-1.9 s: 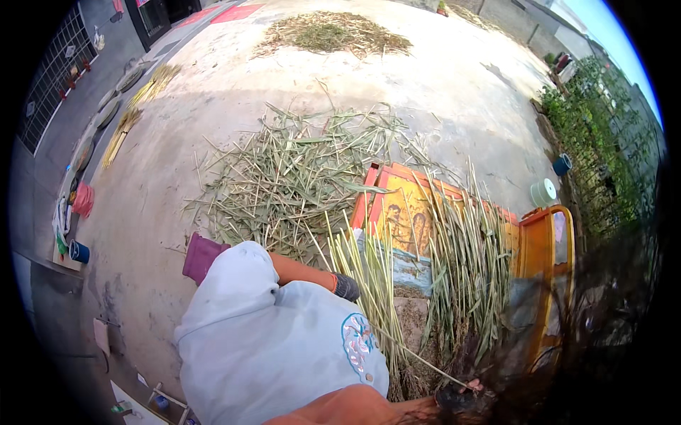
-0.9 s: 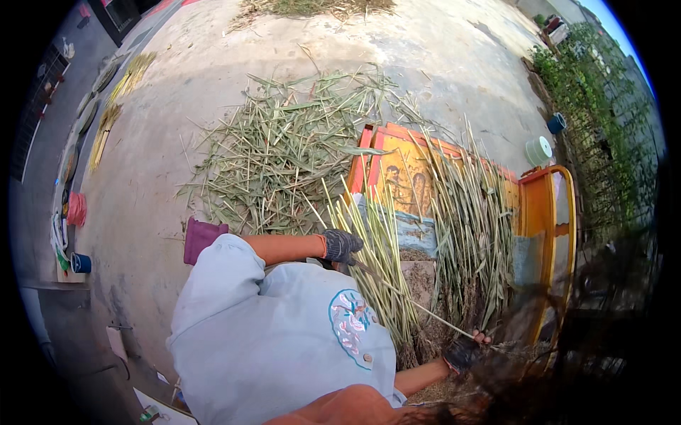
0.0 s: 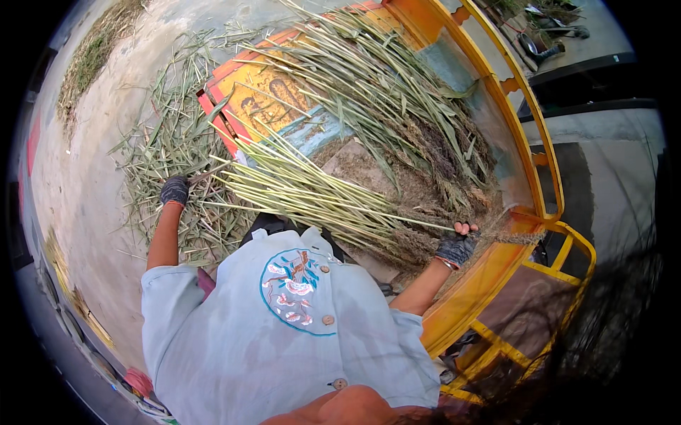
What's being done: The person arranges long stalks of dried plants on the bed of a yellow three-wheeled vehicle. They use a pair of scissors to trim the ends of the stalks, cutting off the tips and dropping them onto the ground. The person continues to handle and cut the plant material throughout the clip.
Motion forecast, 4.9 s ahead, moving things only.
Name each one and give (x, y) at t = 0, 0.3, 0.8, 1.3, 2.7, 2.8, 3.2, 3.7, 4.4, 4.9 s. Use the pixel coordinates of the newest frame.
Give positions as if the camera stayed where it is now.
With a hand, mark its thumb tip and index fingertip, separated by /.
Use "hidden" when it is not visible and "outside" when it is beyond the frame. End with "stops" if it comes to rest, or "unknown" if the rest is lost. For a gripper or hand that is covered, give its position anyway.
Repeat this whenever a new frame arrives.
sorghum stalk with thin brown head: (388, 217) (359, 226) (339, 227) hidden hidden hidden hidden hidden hidden hidden
sorghum stalk with long pale head: hidden hidden hidden hidden (456, 165) (446, 170) (463, 203) (485, 219) (499, 215) (434, 226)
narrow leaf sheath: (204, 174) (141, 177) hidden hidden hidden hidden hidden hidden hidden hidden
long narrow leaf: hidden hidden hidden hidden hidden hidden hidden hidden (350, 170) (139, 104)
left hand: (186, 183)/(183, 181) (151, 185)/(134, 179) (193, 117)/(182, 118) (355, 123)/(355, 118) (320, 133)/(324, 126) (310, 127)/(312, 121) (284, 158)/(282, 150) (361, 193)/(353, 196) (335, 214)/(323, 217) (138, 163)/(123, 150)
right hand: (477, 230)/(474, 229) (423, 240)/(420, 238) (370, 235)/(375, 237) (373, 222)/(368, 227) (405, 195)/(395, 195) (414, 200)/(407, 196) (428, 202)/(423, 200) (435, 194)/(423, 198) (452, 202)/(444, 198) (451, 256)/(449, 239)

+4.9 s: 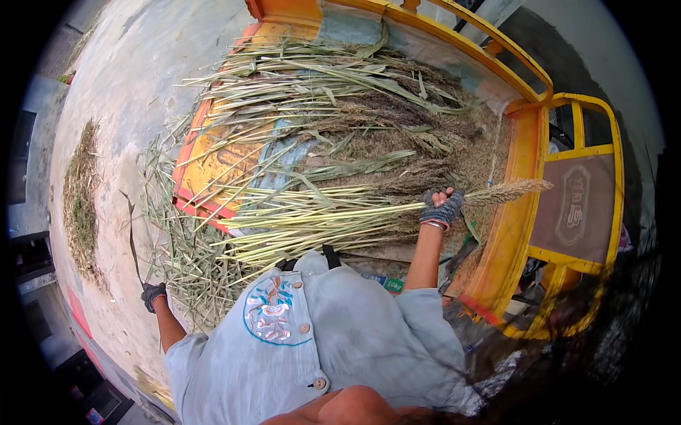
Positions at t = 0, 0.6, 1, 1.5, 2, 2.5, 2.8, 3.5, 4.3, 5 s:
sorghum stalk with long pale head: (394, 209) (357, 207) (373, 205) (373, 205) hidden hidden hidden hidden hidden hidden
bunch of broad green leaves: (356, 167) (351, 160) (348, 128) (293, 67) (166, 140) (127, 280) hidden hidden hidden hidden
sorghum stalks with reddish heads: hidden hidden (260, 155) (290, 175) (312, 180) (330, 180) (317, 193) (336, 205) (367, 212) (391, 199)
left hand: (161, 286)/(144, 284) (298, 176)/(299, 166) (292, 157)/(292, 150) (267, 157)/(272, 163) (185, 197)/(192, 200) (150, 268)/(143, 286) (244, 191)/(233, 181) (256, 250)/(251, 254) (241, 260)/(238, 270) (175, 269)/(150, 251)
right hand: (460, 206)/(450, 190) (378, 217)/(374, 225) (359, 224)/(360, 230) (304, 167)/(299, 175) (299, 178)/(294, 181) (340, 167)/(337, 171) (319, 181)/(315, 187) (347, 183)/(342, 195) (424, 170)/(412, 168) (442, 183)/(433, 188)

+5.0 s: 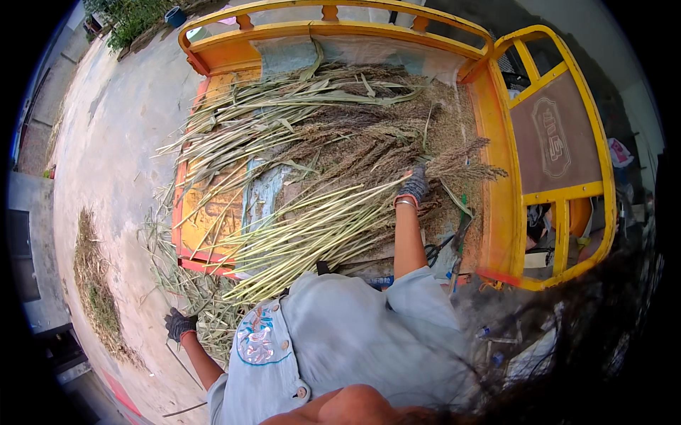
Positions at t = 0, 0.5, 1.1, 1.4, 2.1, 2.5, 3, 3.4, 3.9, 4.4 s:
sorghum stalks with reddish heads: (367, 198) (344, 224) hidden hidden hidden hidden hidden hidden hidden hidden
small green leaf scrap: hidden hidden hidden hidden (274, 229) (161, 233) hidden hidden hidden hidden
sorghum stalks with brown heads: hidden hidden hidden hidden (244, 191) (244, 191) (251, 193) (243, 185) (295, 195) (332, 221)
left hand: (196, 321)/(170, 310) (320, 235)/(322, 223) (311, 202)/(310, 198) (332, 208)/(334, 195) (275, 213)/(272, 212) (176, 224)/(163, 237) (255, 193)/(251, 190) (244, 195)/(239, 192) (293, 216)/(293, 216) (315, 245)/(317, 239)
right hand: (415, 165)/(408, 173) (360, 200)/(358, 209) (354, 204)/(354, 214) (354, 210)/(352, 222) (352, 196)/(358, 199) (356, 204)/(361, 201) (359, 205)/(363, 202) (352, 197)/(357, 197) (310, 188)/(306, 187) (352, 176)/(350, 182)

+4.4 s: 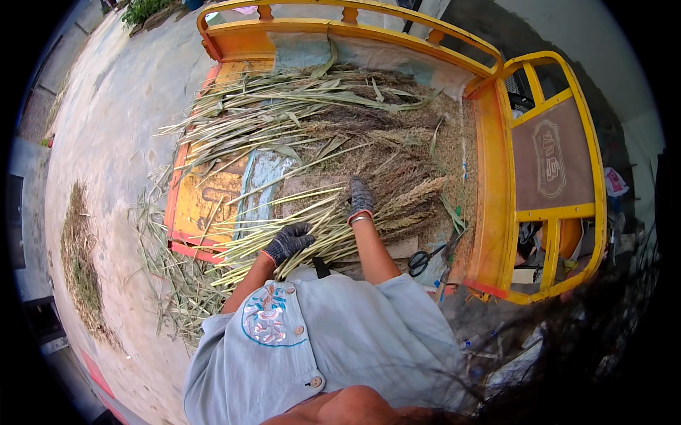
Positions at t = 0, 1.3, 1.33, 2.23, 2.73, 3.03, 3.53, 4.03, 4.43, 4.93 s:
sorghum stalk with greenish head: (303, 168) (321, 162) (320, 163) (321, 173) (330, 199) (348, 207) (341, 203) (341, 200) hidden hidden
olive green leaf: hidden (328, 151) (328, 151) (336, 148) (322, 209) (278, 209) (135, 242) hidden hidden hidden
left hand: (312, 239)/(314, 233) (308, 174)/(310, 171) (311, 172)/(311, 170) (302, 185)/(303, 179) (300, 234)/(302, 235) (260, 260)/(252, 256) (173, 274)/(162, 269) (326, 225)/(325, 196) (318, 199)/(319, 194) (292, 175)/(285, 163)
right hand: (355, 176)/(351, 182) (404, 203)/(394, 204) (403, 204)/(394, 204) (363, 191)/(363, 192) (365, 172)/(355, 174) (395, 184)/(384, 182) (383, 184)/(376, 182) (354, 198)/(356, 200) (336, 158)/(340, 160) (338, 140)/(336, 147)

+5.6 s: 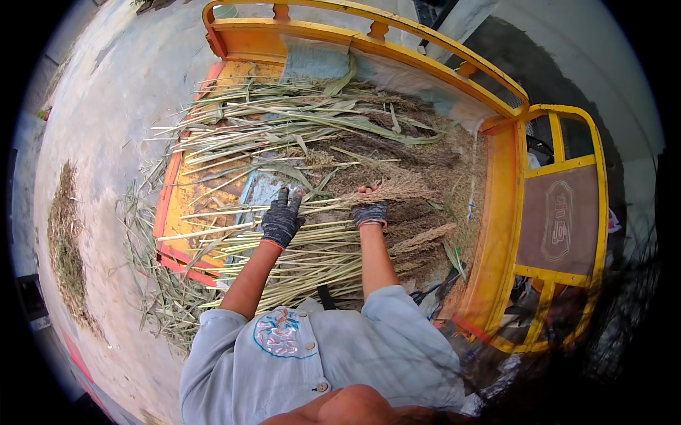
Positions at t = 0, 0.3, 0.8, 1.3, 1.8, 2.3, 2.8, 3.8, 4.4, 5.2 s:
bundle of stripped sorghum stalks: (325, 257) (325, 257) (325, 257) (325, 257) (325, 257) (332, 254) (330, 237) (322, 190) (297, 193) (297, 193)
sorghum stalks with tan heads: (314, 204) (304, 211) (315, 225) (306, 244) (318, 212) (327, 218) hidden hidden hidden hidden
left hand: (301, 214)/(296, 205) (296, 222)/(289, 215) (311, 238)/(303, 235) (246, 284)/(237, 280) (195, 275)/(182, 260) (318, 290)/(327, 272) (303, 262)/(310, 250) (291, 218)/(290, 195) (227, 324)/(224, 321) (174, 330)/(174, 327)
right hand: (380, 187)/(373, 188) (378, 194)/(367, 191) (380, 199)/(367, 194) (407, 187)/(399, 192) (395, 185)/(386, 188) (393, 223)/(386, 224) (350, 262)/(345, 267) (356, 245)/(353, 248) (324, 273)/(331, 264) (195, 250)/(202, 243)

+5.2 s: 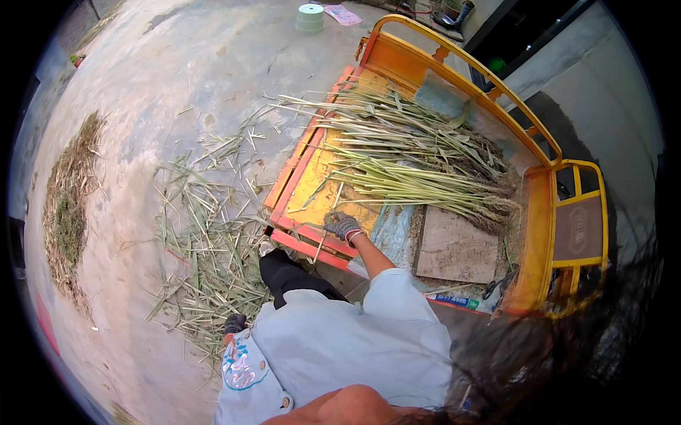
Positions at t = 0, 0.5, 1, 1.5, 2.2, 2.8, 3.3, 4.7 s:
left hand: (244, 322)/(241, 318) (179, 245)/(177, 243) (194, 159)/(193, 160) (238, 89)/(236, 89) (297, 41)/(297, 42) (424, 29)/(426, 29) (505, 68)/(509, 69) (489, 126)/(487, 134)
right hand: (326, 230)/(330, 225) (299, 196)/(310, 201) (317, 183)/(321, 189) (230, 188)/(230, 196) (375, 94)/(376, 103) (421, 116)/(420, 126) (429, 128)/(426, 133) (418, 103)/(411, 106)

